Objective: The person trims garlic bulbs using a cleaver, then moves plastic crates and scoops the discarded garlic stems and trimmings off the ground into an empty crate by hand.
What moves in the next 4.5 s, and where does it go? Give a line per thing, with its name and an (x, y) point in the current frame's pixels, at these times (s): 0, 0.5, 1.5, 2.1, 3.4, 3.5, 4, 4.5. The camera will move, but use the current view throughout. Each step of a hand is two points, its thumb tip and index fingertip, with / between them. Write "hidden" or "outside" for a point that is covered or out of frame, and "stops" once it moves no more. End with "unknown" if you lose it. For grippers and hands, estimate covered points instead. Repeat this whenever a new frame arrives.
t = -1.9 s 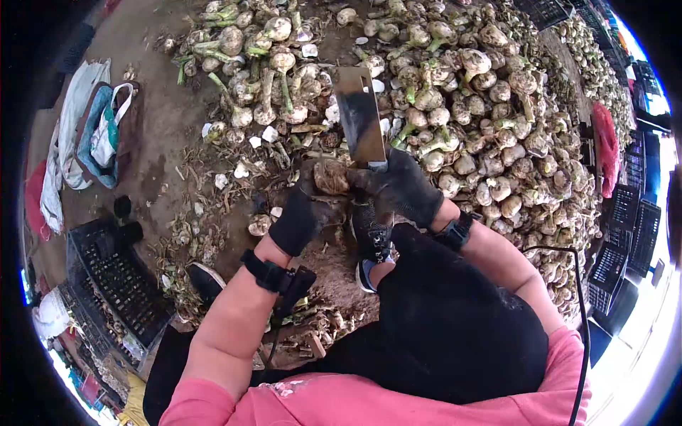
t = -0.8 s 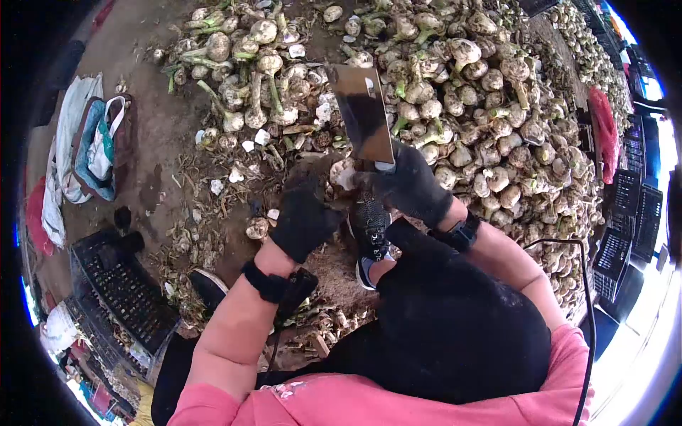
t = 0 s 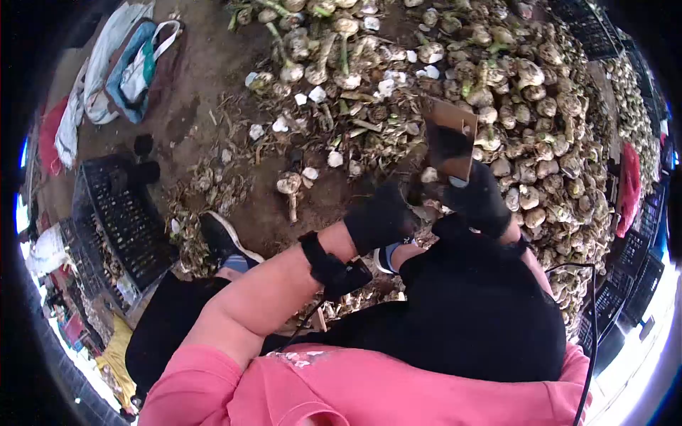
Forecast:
steel cleaver: (450, 138) (539, 118) (361, 168) (424, 114) (558, 153) (523, 149) (382, 31) (410, 70)
garlic bulb: (289, 183) (289, 183) (370, 153) (402, 148) hidden hidden hidden hidden
left hand: (421, 204)/(419, 165) (307, 181)/(295, 162) (374, 175)/(382, 161) (403, 177)/(405, 130) (369, 62)/(365, 47) (358, 73)/(354, 62) (303, 148)/(303, 133) (359, 132)/(364, 116)
right hand: (440, 186)/(438, 167) (518, 158)/(524, 152) (419, 181)/(418, 162) (418, 154)/(418, 140) (541, 178)/(546, 168) (516, 171)/(520, 159) (398, 54)/(395, 40) (402, 107)/(404, 93)

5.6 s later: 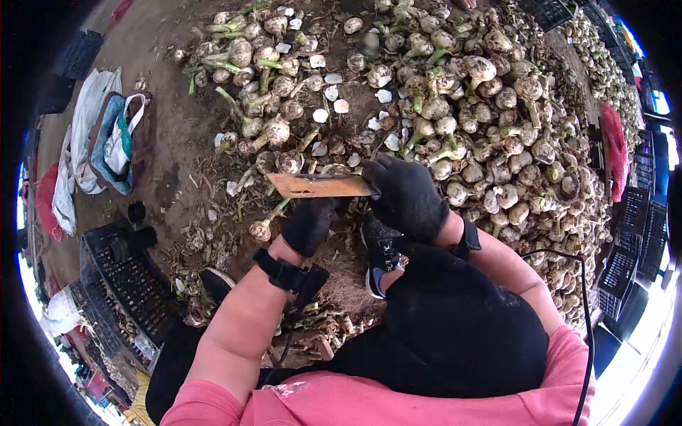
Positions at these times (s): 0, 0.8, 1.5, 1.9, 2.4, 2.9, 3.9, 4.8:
steel cleaver: (322, 186) (364, 134) (390, 138) (586, 135) (359, 126) (381, 130) (332, 197) (382, 180)
garlic bulb: (335, 173) (353, 181) (356, 187) hidden hidden hidden hidden hidden
garlic bulb with green stalk: (260, 230) (260, 230) (260, 230) (263, 229) (337, 200) (352, 192) (340, 181) (340, 206)
left hand: (338, 186)/(349, 182) (349, 187)/(349, 161) (369, 199)/(357, 167) (272, 242)/(264, 216) (354, 224)/(349, 170) (361, 212)/(356, 179) (343, 206)/(352, 195) (341, 212)/(353, 188)
right hand: (378, 192)/(374, 174) (368, 180)/(368, 164) (382, 197)/(383, 180) (556, 159)/(557, 150) (363, 186)/(356, 169) (371, 185)/(368, 177) (392, 192)/(387, 180) (406, 189)/(405, 183)

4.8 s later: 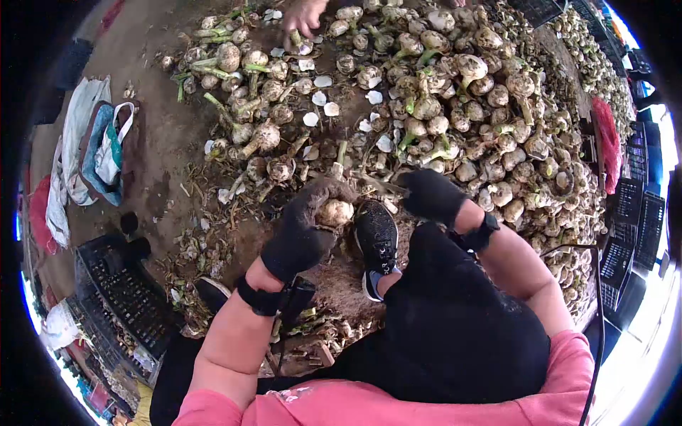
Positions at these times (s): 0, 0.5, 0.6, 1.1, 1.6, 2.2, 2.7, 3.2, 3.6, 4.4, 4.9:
steel cleaver: (375, 183) (541, 135) (597, 142) (326, 179) (318, 204) (328, 206) (333, 208) (383, 133) (358, 135) (322, 171) (301, 194)
garlic bulb: (281, 168) (281, 168) (281, 168) (299, 182) (322, 181) (332, 188) (339, 192) (345, 193) (347, 209) hidden hidden
garlic bulb: (257, 167) (257, 167) (257, 167) (257, 167) (257, 167) (257, 167) (257, 167) (257, 167) (257, 167) (257, 167) (301, 178)
left hand: (336, 217)/(347, 193) (304, 191)/(287, 160) (286, 182)/(265, 154) (308, 199)/(304, 175) (336, 206)/(338, 190) (340, 214)/(343, 196) (345, 224)/(348, 205) (345, 212)/(334, 173) (358, 218)/(358, 190) (264, 179)/(248, 166) (314, 198)/(315, 175)
right hand: (400, 191)/(399, 186) (506, 174)/(505, 161) (563, 174)/(569, 164) (378, 187)/(374, 172) (370, 212)/(362, 187) (379, 212)/(373, 188) (378, 209)/(374, 187) (390, 189)/(377, 180) (384, 185)/(381, 174) (567, 169)/(578, 154) (358, 200)/(355, 178)

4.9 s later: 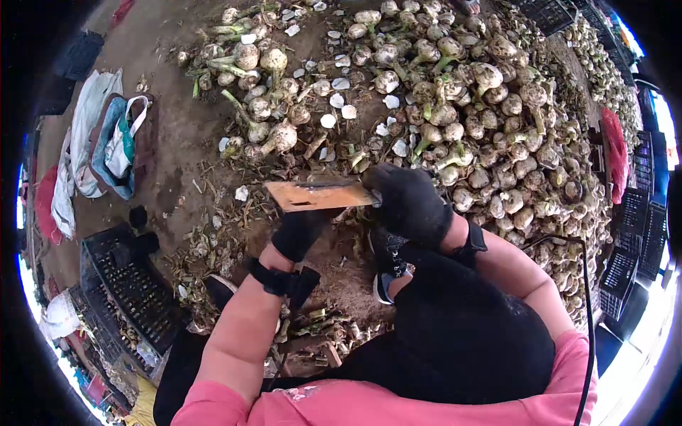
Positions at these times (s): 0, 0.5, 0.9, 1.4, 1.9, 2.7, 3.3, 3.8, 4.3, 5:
steel cleaver: (321, 195) (354, 190) (390, 141) (392, 179) (397, 188) (509, 124) (346, 183) (357, 204) (368, 174) (384, 132)
garlic bulb: (320, 179) (342, 208) (371, 191) (363, 209) (337, 200) hidden hidden hidden hidden hidden
large garlic bulb: (282, 136) (282, 136) (282, 136) (282, 136) (282, 136) (282, 136) (346, 187) (355, 192) (353, 252) (366, 207)
left hand: (333, 200)/(334, 177) (347, 213)/(353, 194) (372, 209)/(374, 177) (356, 210)/(370, 189) (338, 207)/(346, 180) (277, 153)/(269, 135) (353, 194)/(356, 173) (360, 211)/(365, 191) (356, 246)/(363, 211) (367, 218)/(377, 191)
right hand: (378, 203)/(375, 181) (411, 191)/(408, 178) (388, 196)/(387, 174) (417, 200)/(418, 190) (420, 209)/(422, 201) (487, 165)/(488, 154) (398, 194)/(396, 176) (408, 212)/(402, 186) (448, 176)/(448, 169) (407, 181)/(406, 170)

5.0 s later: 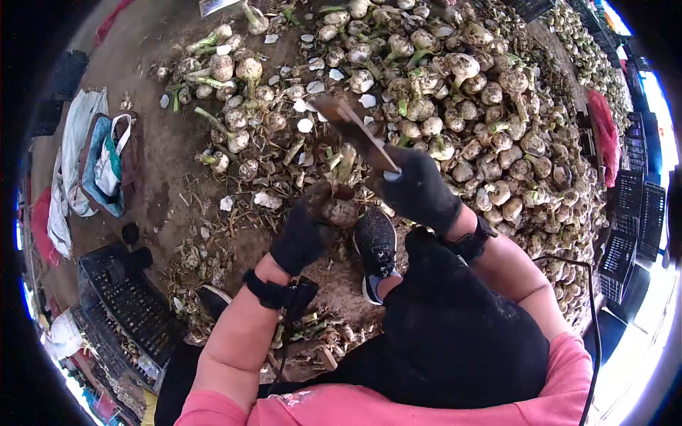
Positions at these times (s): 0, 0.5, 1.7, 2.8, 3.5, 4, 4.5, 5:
steel cleaver: (354, 133) (437, 149) (311, 214) (395, 151) (493, 115) (299, 208) (316, 194) (349, 153)
large garlic bulb: (339, 210) (381, 182) hidden hidden hidden hidden hidden hidden
garlic bulb: (218, 162) (218, 162) (324, 190) (319, 200) hidden hidden hidden hidden
garlic bulb: (248, 169) (248, 169) (248, 169) (248, 169) (282, 181) (308, 190) (324, 211) (341, 195)
left hand: (343, 221)/(351, 193) (348, 214)/(348, 175) (334, 214)/(343, 194) (331, 212)/(337, 179) (252, 178)/(242, 156) (321, 206)/(323, 189) (325, 225)/(328, 200) (348, 208)/(348, 181)
right hand: (381, 181)/(380, 169) (418, 185)/(416, 157) (367, 214)/(360, 193) (395, 208)/(391, 190) (474, 157)/(481, 142) (353, 210)/(351, 192) (375, 199)/(374, 185) (361, 199)/(356, 177)

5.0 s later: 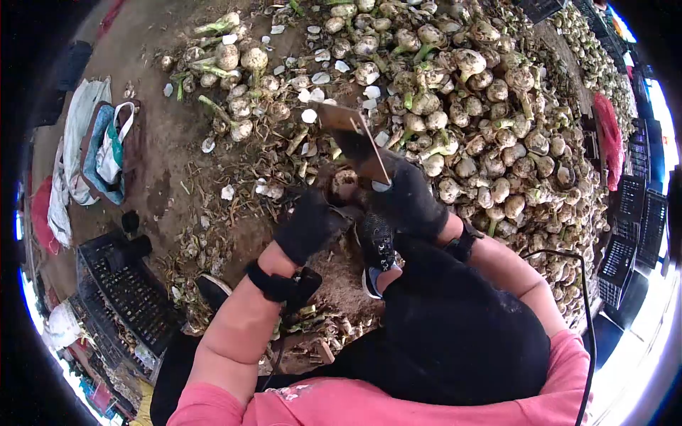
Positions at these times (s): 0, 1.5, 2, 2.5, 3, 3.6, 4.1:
steel cleaver: (354, 143) (439, 120) (294, 195) (307, 200) (371, 121) (368, 146) (578, 120)
garlic bulb: hidden (234, 154) (306, 171) (321, 177) (343, 180) (322, 191) hidden
left hand: (351, 198)/(352, 170) (234, 162)/(223, 159) (309, 192)/(316, 171) (325, 199)/(332, 182) (352, 203)/(354, 169) (331, 193)/(334, 165) (234, 177)/(224, 160)
right hand: (364, 189)/(360, 167) (437, 158)/(439, 135) (351, 191)/(349, 173) (371, 204)/(364, 182) (368, 183)/(364, 166) (400, 184)/(401, 175) (525, 159)/(530, 145)

